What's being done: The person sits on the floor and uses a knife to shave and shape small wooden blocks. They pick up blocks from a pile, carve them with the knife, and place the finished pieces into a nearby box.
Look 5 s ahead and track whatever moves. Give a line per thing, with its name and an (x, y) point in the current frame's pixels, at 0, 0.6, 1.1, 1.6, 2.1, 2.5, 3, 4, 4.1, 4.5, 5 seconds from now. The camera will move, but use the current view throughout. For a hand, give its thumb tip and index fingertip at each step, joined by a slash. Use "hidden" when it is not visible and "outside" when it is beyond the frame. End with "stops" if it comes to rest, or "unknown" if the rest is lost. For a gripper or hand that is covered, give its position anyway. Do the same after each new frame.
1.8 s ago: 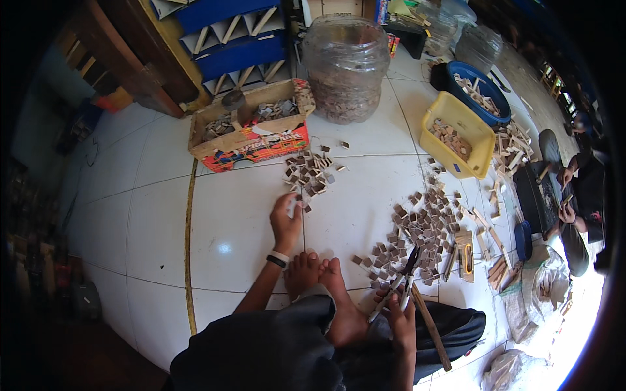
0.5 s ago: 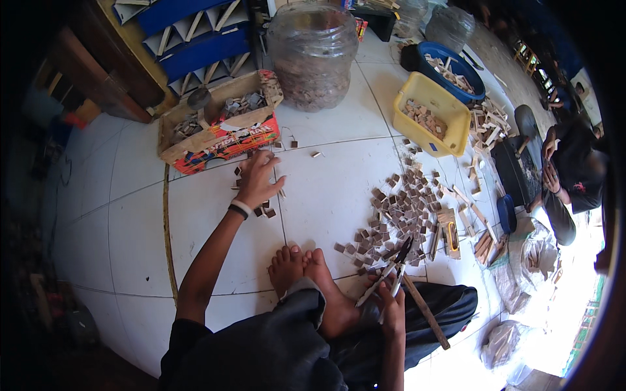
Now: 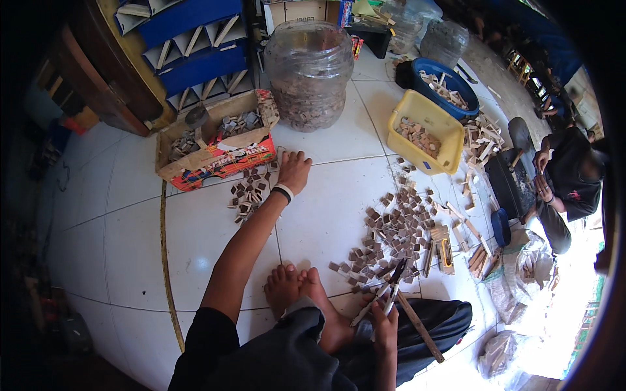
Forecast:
white-handled cutting pliers: (388, 287) (383, 285) (382, 286) (383, 287) (376, 289) (321, 323) (320, 316) (324, 321) stops
small pale-edged wooden piece: hidden hidden hidden hidden hidden hidden (170, 142) (353, 286) (351, 285) (348, 286) (347, 290)
small brown wooden square: (305, 175) (305, 175) (305, 175) (284, 175) (272, 199) stops
left hand: (303, 171)/(306, 163) (260, 204)/(259, 189) (252, 212)/(250, 198) (278, 186)/(281, 175) (210, 187)/(214, 189) (184, 140)/(186, 139) (171, 137)/(170, 133) (347, 278)/(352, 277) (345, 277)/(350, 277) (345, 276)/(346, 284) (345, 279)/(343, 291)
right hand: (374, 304)/(372, 295) (370, 302)/(369, 291) (370, 301)/(369, 290) (371, 302)/(369, 291) (367, 312)/(361, 298) (321, 337)/(320, 310) (322, 337)/(323, 308) (362, 290)/(356, 285) stops

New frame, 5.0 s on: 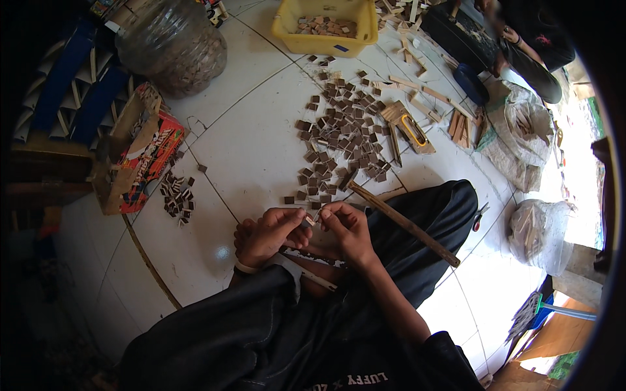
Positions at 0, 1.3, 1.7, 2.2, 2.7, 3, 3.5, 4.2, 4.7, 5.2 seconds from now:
small pale-edged wooden piece: (310, 220) (313, 219) (301, 209) (301, 210) (123, 197) hidden hidden hidden hidden hidden
left hand: (301, 210)/(309, 223) (308, 221)/(311, 215) (300, 214)/(296, 204) (300, 213)/(296, 204) (129, 190)/(124, 188) (118, 205)/(115, 205) (267, 190)/(266, 184) (202, 218)/(197, 215) (197, 205)/(194, 203) (220, 137)/(221, 133)
right hand: (323, 212)/(319, 214) (328, 207)/(319, 216) (319, 216)/(311, 225) (318, 218)/(310, 228) (303, 238)/(302, 244) (302, 242)/(299, 240) (305, 241)/(303, 237) (301, 242)/(300, 236) (312, 245)/(306, 233) (487, 280)/(499, 276)

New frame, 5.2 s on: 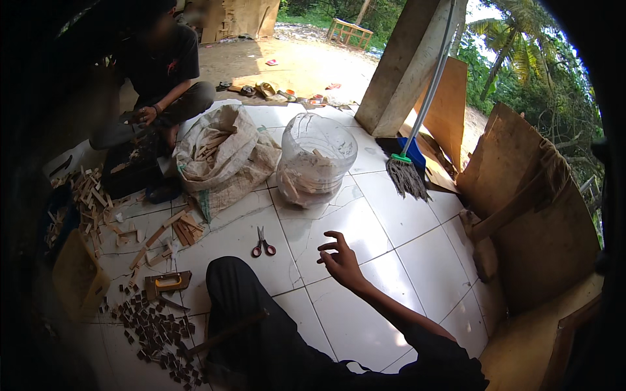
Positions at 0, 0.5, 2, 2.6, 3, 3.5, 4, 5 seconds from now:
left hand: outside (126, 367)/(121, 352) (188, 381)/(181, 371) (189, 381)/(186, 373) (192, 380)/(186, 375) (195, 382)/(187, 377) (197, 384)/(194, 381) (198, 379)/(197, 376)
right hand: (322, 256)/(326, 238) (349, 299)/(358, 283) (352, 299)/(361, 282) (356, 298)/(363, 280) (358, 297)/(364, 280) (359, 297)/(365, 280) (361, 296)/(367, 278) (363, 293)/(368, 277)

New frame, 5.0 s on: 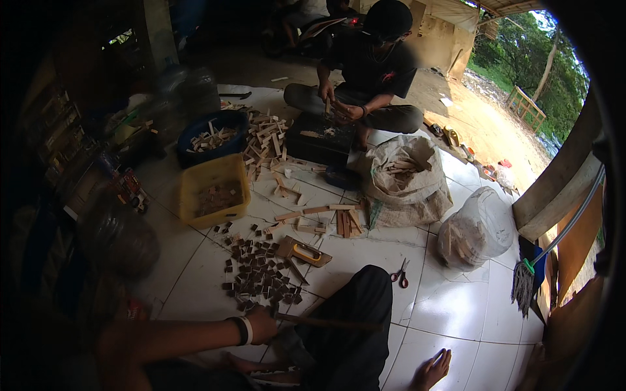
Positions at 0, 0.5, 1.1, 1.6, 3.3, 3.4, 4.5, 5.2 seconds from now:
left hand: (261, 336)/(261, 333) (267, 334)/(265, 331) (265, 336)/(265, 331) (263, 337)/(264, 331) (261, 333)/(256, 328) (260, 333)/(255, 327) (199, 355)/(203, 350) (198, 363)/(196, 358)
right hand: (433, 360)/(446, 351) (433, 358)/(444, 349) (434, 357)/(444, 349) (436, 357)/(447, 349) (435, 357)/(448, 349) (435, 357)/(448, 349) (462, 280)/(464, 272) (272, 384)/(269, 368)

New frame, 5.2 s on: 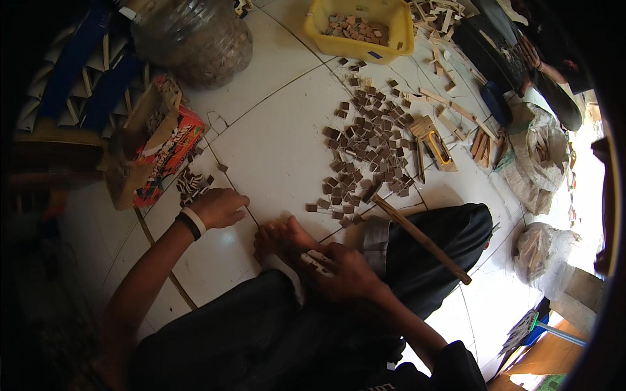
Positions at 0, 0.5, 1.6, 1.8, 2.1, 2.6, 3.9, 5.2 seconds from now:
white-handled cutting pliers: (313, 260) (371, 196) (342, 219) (342, 221) (342, 222) (334, 218) (317, 224) (336, 223)
small brown wooden square: (311, 207) (316, 211) (293, 192) (291, 194) (291, 194) (290, 193) (275, 199) (276, 192)
left hand: (243, 215)/(241, 206) (313, 219)/(317, 203) (307, 202)/(300, 184) (305, 202)/(298, 185) (306, 204)/(298, 186) (303, 202)/(295, 182) (281, 199)/(278, 191) (274, 187)/(277, 174)
right hand: (320, 275)/(325, 252) (358, 211)/(362, 194) (334, 246)/(341, 207) (332, 247)/(340, 209) (334, 246)/(342, 210) (328, 243)/(335, 205) (314, 258)/(319, 213) (340, 245)/(337, 203)

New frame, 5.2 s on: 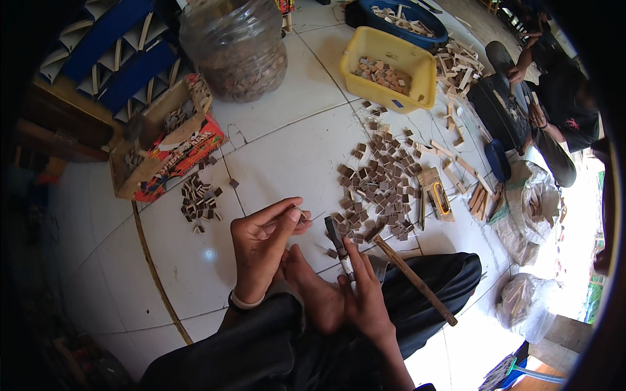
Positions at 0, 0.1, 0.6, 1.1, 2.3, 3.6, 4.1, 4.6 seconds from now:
white-handled cutting pliers: (343, 256) (344, 258) (335, 261) (337, 261) (331, 260) (332, 258) (335, 259) (355, 256)
small brown wooden square: (299, 217) (303, 221) (306, 224) (305, 223) (308, 218) (318, 227) (320, 229) (302, 210)
left hand: (295, 212)/(298, 200) (300, 215)/(303, 203) (301, 219)/(307, 204) (305, 223)/(304, 206) (311, 221)/(313, 197) (317, 231)/(321, 206) (314, 233)/(323, 208) (303, 215)/(306, 190)
right hand: (342, 278)/(348, 238) (342, 280)/(347, 239) (333, 286)/(338, 246) (333, 288)/(339, 249) (328, 284)/(337, 245) (325, 289)/(342, 247) (322, 287)/(344, 244) (354, 281)/(362, 241)

